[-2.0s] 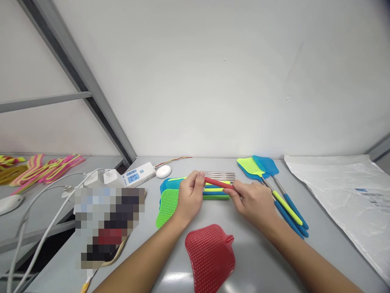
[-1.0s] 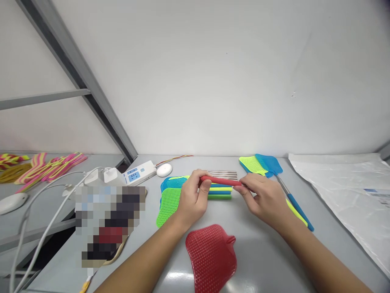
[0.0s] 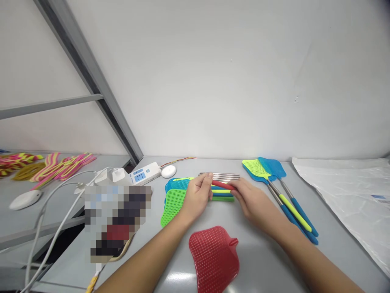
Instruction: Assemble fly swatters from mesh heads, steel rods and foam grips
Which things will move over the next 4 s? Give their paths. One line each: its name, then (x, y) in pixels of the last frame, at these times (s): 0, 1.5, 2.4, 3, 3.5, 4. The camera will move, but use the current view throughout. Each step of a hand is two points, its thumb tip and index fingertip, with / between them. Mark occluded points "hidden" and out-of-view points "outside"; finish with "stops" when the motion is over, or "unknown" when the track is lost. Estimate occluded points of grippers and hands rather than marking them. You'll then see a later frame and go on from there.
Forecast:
red mesh swatter head: (214, 257) (214, 257) (221, 254) (228, 240) (226, 242) (224, 241)
red foam grip: (225, 186) (237, 186) (281, 164) (274, 167) (268, 167) (276, 171)
telescopic steel rod: hidden (217, 181) (254, 187) (248, 194) (247, 198) (246, 201)
left hand: (211, 175)/(208, 190) (219, 183)/(221, 198) (257, 249)/(241, 235) (246, 212)/(234, 214) (247, 215)/(231, 218) (246, 216)/(230, 218)
right hand: (234, 192)/(227, 187) (242, 189)/(251, 196) (267, 165)/(258, 179) (261, 168)/(255, 185) (256, 171)/(250, 188) (262, 176)/(252, 192)

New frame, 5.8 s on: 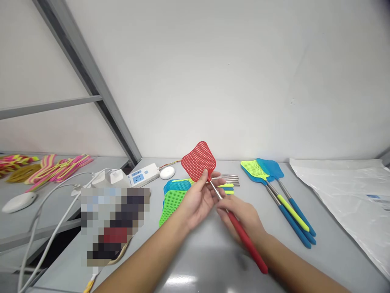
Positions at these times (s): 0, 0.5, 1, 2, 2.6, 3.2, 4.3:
red mesh swatter head: (199, 161) (187, 157) (182, 156) (187, 157) (192, 154) (205, 156) (187, 153)
red foam grip: (247, 241) (228, 221) (219, 199) (221, 203) (223, 200) (235, 225) (230, 239)
telescopic steel rod: (216, 192) (207, 188) (205, 184) (210, 188) (213, 185) (220, 190) (206, 191)
left hand: (207, 171)/(218, 175) (198, 167)/(206, 171) (193, 165)/(205, 166) (199, 168)/(209, 178) (208, 174)/(217, 176) (215, 178)/(227, 179) (195, 166)/(204, 168)
right hand: (222, 213)/(213, 212) (220, 202)/(213, 197) (220, 196)/(216, 208) (222, 197)/(218, 212) (221, 192)/(219, 208) (222, 193)/(220, 211) (213, 209)/(216, 229)

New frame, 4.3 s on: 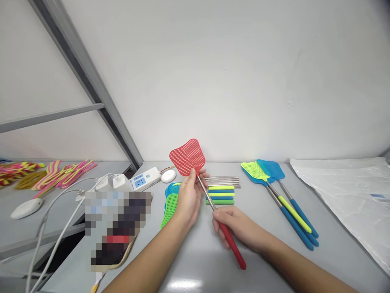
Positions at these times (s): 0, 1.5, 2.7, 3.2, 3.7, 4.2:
red mesh swatter head: (187, 157) (191, 142) (155, 121) (134, 114) (106, 114) (119, 97)
red foam grip: (231, 242) (258, 264) (260, 249) (257, 252) (266, 254) (268, 249)
telescopic steel rod: (207, 194) (217, 188) (201, 176) (185, 170) (176, 174) (187, 166)
left hand: (195, 169)/(204, 171) (222, 186)/(234, 194) (214, 182)/(224, 196) (187, 166)/(196, 180) (162, 156)/(171, 169) (214, 185)/(225, 197)
right hand: (213, 211)/(217, 232) (221, 197)/(228, 219) (221, 200)/(232, 218) (214, 203)/(227, 221) (217, 211)/(231, 226) (224, 201)/(227, 221)

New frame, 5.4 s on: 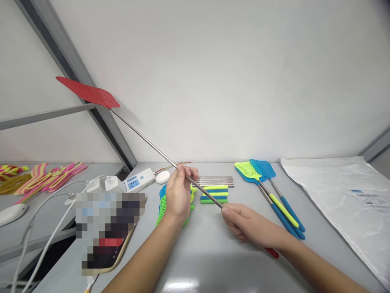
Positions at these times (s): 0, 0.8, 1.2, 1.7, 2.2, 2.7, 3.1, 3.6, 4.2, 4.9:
red mesh swatter head: (90, 94) (48, 64) (35, 18) (34, 31) (33, 43) (33, 52) (15, 62) (38, 101) (41, 93) (53, 83)
red foam grip: (272, 251) (241, 218) (230, 207) (243, 202) (242, 206) (238, 209) (236, 212) (233, 213) (236, 213) (238, 214)
telescopic steel rod: (173, 164) (154, 152) (147, 132) (138, 143) (130, 149) (146, 147) (129, 153) (141, 165) (147, 163) (156, 160)
left hand: (180, 166)/(189, 177) (212, 187)/(223, 203) (188, 158)/(197, 173) (177, 158)/(187, 168) (184, 168)/(198, 179) (222, 188)/(237, 198) (203, 189)/(223, 188) (166, 175)/(185, 180) (172, 171)/(187, 182) (192, 176)/(206, 188)
right hand: (223, 209)/(236, 226) (223, 210)/(230, 222) (227, 208)/(239, 220) (237, 202)/(247, 210) (238, 207)/(245, 214) (232, 209)/(237, 217) (228, 211)/(239, 219) (227, 212)/(238, 220) (230, 211)/(240, 220) (228, 212)/(240, 223)

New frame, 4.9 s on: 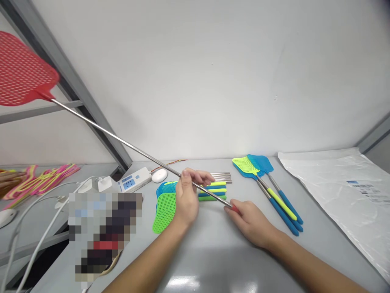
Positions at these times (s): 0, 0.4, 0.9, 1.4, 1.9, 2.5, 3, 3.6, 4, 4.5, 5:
red mesh swatter head: (23, 72) (60, 64) (43, 127) (58, 134) (141, 137) (128, 158) (130, 156) (185, 173) (184, 169) (190, 165) (191, 167)
red foam grip: (236, 209) (233, 208) (232, 211) (231, 211) (236, 210) (232, 211) (233, 212) (231, 214) (229, 209) (225, 202) (237, 198)
telescopic steel rod: (149, 157) (171, 155) (159, 179) (164, 181) (201, 183) (191, 191) (195, 190) (220, 202) (217, 197) (217, 193) (223, 187)
left hand: (188, 172)/(202, 184) (207, 179)/(222, 187) (132, 164)/(158, 163) (132, 160)/(150, 170) (206, 177)/(223, 186) (139, 166)/(161, 159) (152, 163)/(162, 147) (207, 183)/(219, 171) (205, 182)/(220, 178) (209, 180)/(220, 184) (212, 181)/(220, 184)
right hand: (226, 208)/(238, 219) (223, 207)/(237, 218) (225, 210)/(236, 220) (228, 211)/(236, 220) (226, 206)/(238, 216) (224, 210)/(235, 220) (224, 209)/(237, 220) (218, 209)/(231, 221) (220, 208)/(226, 214) (227, 202)/(222, 210) (232, 197)/(231, 198)

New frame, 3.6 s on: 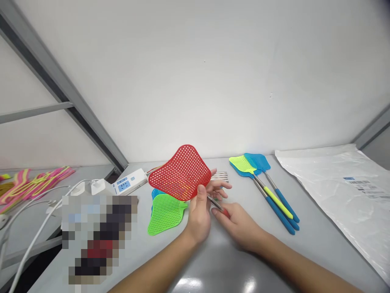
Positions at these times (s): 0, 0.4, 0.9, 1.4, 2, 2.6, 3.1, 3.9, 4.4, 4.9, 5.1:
red mesh swatter head: (181, 173) (180, 170) (186, 165) (187, 167) (249, 155) (247, 162) stops
red foam grip: (227, 214) (225, 209) (220, 203) (233, 198) (277, 182) (277, 203) stops
telescopic steel rod: (214, 203) (212, 198) (212, 193) (218, 187) (267, 173) (260, 179) stops
green mesh swatter head: (165, 214) (165, 214) (165, 214) (165, 214) (165, 214) (165, 214) (165, 214) (165, 214) (168, 223) (181, 244) (185, 242)
green foam grip: (209, 199) (209, 199) (209, 199) (209, 199) (209, 199) (209, 199) (209, 199) (209, 199) (209, 199) (214, 201) (213, 190)
left hand: (200, 184)/(213, 171) (199, 183)/(214, 178) (203, 181)/(215, 185) (206, 181)/(215, 184) (211, 188)/(224, 196) (217, 194)/(226, 203) (217, 195)/(226, 204) (193, 199)/(190, 200) (189, 211)/(188, 209) (213, 234)/(208, 229) (217, 226)/(211, 221)
right hand: (214, 210)/(227, 222) (215, 209)/(222, 214) (222, 203)/(218, 211) (227, 197)/(227, 198) (271, 181)/(277, 184) (267, 175)/(274, 176) (252, 189)/(261, 178) (216, 212)/(215, 200) (204, 208)/(202, 202) (215, 200)/(216, 205) (216, 191)/(218, 195)

